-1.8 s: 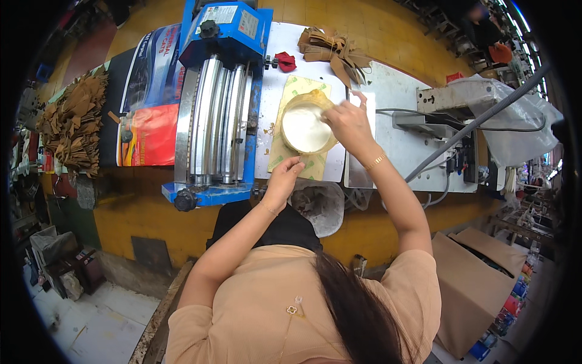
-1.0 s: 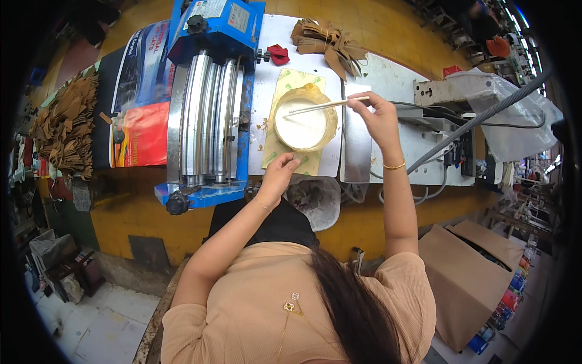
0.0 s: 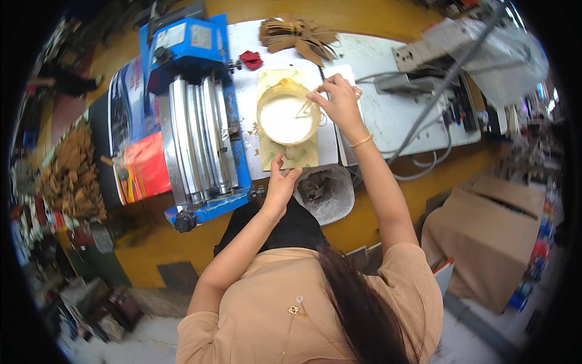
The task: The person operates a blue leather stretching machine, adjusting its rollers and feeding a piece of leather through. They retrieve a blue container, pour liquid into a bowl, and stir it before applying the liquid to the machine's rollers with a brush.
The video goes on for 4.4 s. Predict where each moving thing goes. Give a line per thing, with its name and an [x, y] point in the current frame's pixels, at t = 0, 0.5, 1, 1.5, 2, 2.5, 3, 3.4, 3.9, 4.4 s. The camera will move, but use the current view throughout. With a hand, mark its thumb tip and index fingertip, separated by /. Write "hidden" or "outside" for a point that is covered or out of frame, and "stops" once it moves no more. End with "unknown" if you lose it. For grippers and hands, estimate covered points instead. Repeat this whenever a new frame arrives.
cream rectangular board: hidden [276, 316] [276, 316] [276, 316] [273, 305] [275, 315] [271, 308] [270, 318] [276, 322] [281, 323]
round metal lid: hidden hidden [266, 337] [266, 337] [263, 333] [257, 331] [253, 329] [261, 322] stops
left hand: [301, 167]/[281, 152] [289, 236]/[291, 211] [284, 277]/[297, 265] [276, 290]/[281, 285] [301, 291]/[303, 284] [286, 299]/[292, 293] [276, 277]/[282, 268] [272, 291]/[276, 280] [276, 298]/[277, 288] [272, 300]/[274, 292]
right hand: [307, 100]/[318, 89] [317, 222]/[318, 217] [256, 286]/[256, 282] [246, 306]/[244, 303] [251, 325]/[247, 324] [242, 324]/[241, 323] [242, 326]/[241, 324] [252, 324]/[252, 322] [282, 309]/[284, 309] [285, 294]/[287, 293]

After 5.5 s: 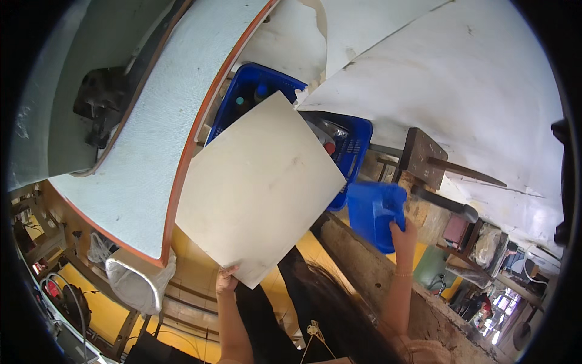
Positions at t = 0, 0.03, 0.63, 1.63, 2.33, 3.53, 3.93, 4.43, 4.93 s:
cream rectangular board: [256, 187] [256, 183] [264, 144] [248, 199] hidden hidden hidden hidden hidden
blue plastic jerry can: [375, 215] [374, 217] [331, 242] [298, 293] outside outside outside outside outside
small blue screw cap: [398, 195] [398, 198] [352, 231] [275, 307] hidden hidden hidden outside outside
left hand: [234, 269]/[231, 256] [239, 264]/[236, 252] [274, 214]/[269, 205] [249, 303]/[237, 287] outside outside outside outside outside
right hand: [391, 221]/[395, 225] [391, 223]/[394, 227] [350, 255]/[353, 255] [306, 300]/[314, 293] outside outside outside outside outside

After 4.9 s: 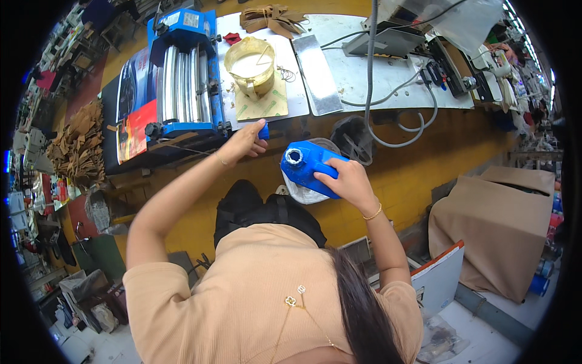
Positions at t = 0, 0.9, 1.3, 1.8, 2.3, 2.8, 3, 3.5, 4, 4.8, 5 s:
blue plastic jerry can: [314, 169] [316, 118] [319, 104] stops
small blue screw cap: [264, 131] [289, 130] [293, 129] [296, 131] [301, 135] [299, 135] stops
left hand: [263, 119]/[265, 136] [282, 121]/[302, 131] [284, 119]/[309, 132] [287, 122]/[312, 132] [291, 122]/[318, 142] [289, 119]/[317, 141] [288, 121]/[316, 138] [286, 119]/[315, 139] [286, 120]/[316, 139] [287, 126]/[316, 141] [287, 126]/[316, 140]
right hand: [317, 176]/[326, 168] [297, 77]/[309, 74] [290, 59]/[304, 56] [286, 57]/[300, 55] [288, 59]/[302, 58] stops

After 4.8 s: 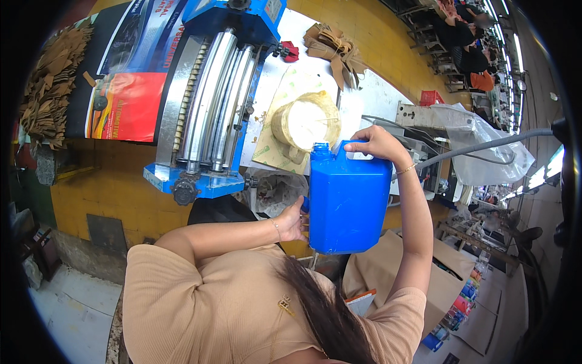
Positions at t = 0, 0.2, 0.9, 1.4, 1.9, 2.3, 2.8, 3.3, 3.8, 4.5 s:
blue plastic jerry can: [349, 199] [348, 199] [348, 199] [349, 200] [348, 201] [349, 201] [350, 197] [341, 196] [322, 210] [280, 284]
small blue screw cap: [306, 205] [305, 205] [305, 206] [305, 206] [305, 207] [306, 207] [306, 203] [297, 188] [285, 176] hidden
left hand: [302, 193]/[317, 212] [302, 193]/[318, 212] [303, 194]/[317, 213] [305, 194]/[317, 214] [304, 194]/[316, 215] [306, 194]/[317, 215] [305, 191]/[316, 211] [294, 178]/[304, 195] [284, 167]/[289, 177] [290, 277]/[296, 265]
right hand: [344, 149]/[351, 147] [344, 148]/[351, 146] [343, 148]/[350, 146] [344, 149]/[351, 148] [344, 150]/[351, 148] [345, 150]/[352, 149] [347, 148]/[354, 147] [351, 161]/[354, 157] [340, 215]/[342, 206] [279, 286]/[284, 282]

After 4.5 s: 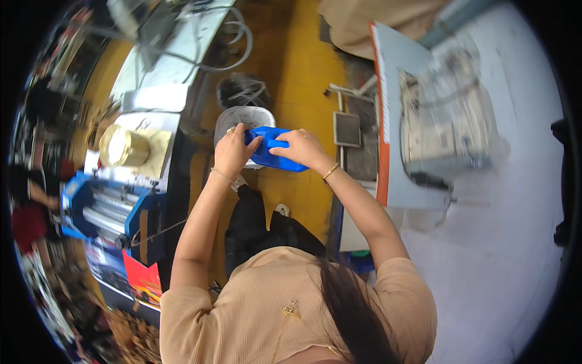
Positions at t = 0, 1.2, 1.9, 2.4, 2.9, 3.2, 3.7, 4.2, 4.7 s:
blue plastic jerry can: [276, 150] [345, 245] [371, 265] [388, 268] [389, 269] [384, 270] [377, 268] [367, 260] [371, 259]
small blue screw cap: hidden hidden hidden [395, 251] [394, 253] [389, 259] [382, 267] [373, 258] [375, 260]
left hand: [259, 139]/[244, 132] [336, 216]/[350, 209] [369, 248]/[375, 239] [390, 254]/[396, 251] [393, 257]/[396, 250] [387, 260]/[395, 256] [341, 237]/[342, 237] [323, 230]/[322, 229] [322, 230]/[319, 227]
right hand: [273, 152]/[278, 143] [340, 237]/[342, 241] [367, 259]/[367, 260] [386, 261]/[385, 263] [386, 263]/[386, 266] [382, 264]/[382, 268] [377, 266]/[375, 270] [367, 257]/[365, 261] [366, 257]/[367, 257]

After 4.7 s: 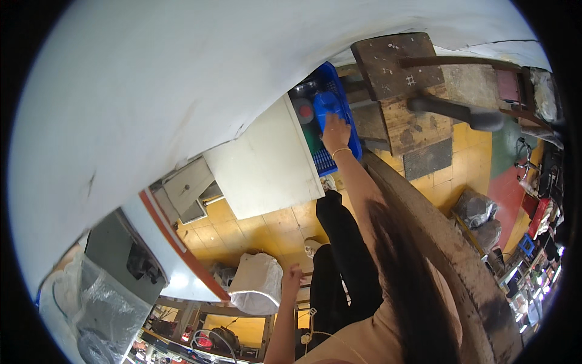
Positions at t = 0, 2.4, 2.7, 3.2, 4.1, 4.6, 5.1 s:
left hand: [299, 269]/[298, 264] outside outside outside outside outside outside
right hand: [327, 126]/[327, 121] [265, 357]/[267, 356] outside outside outside outside outside

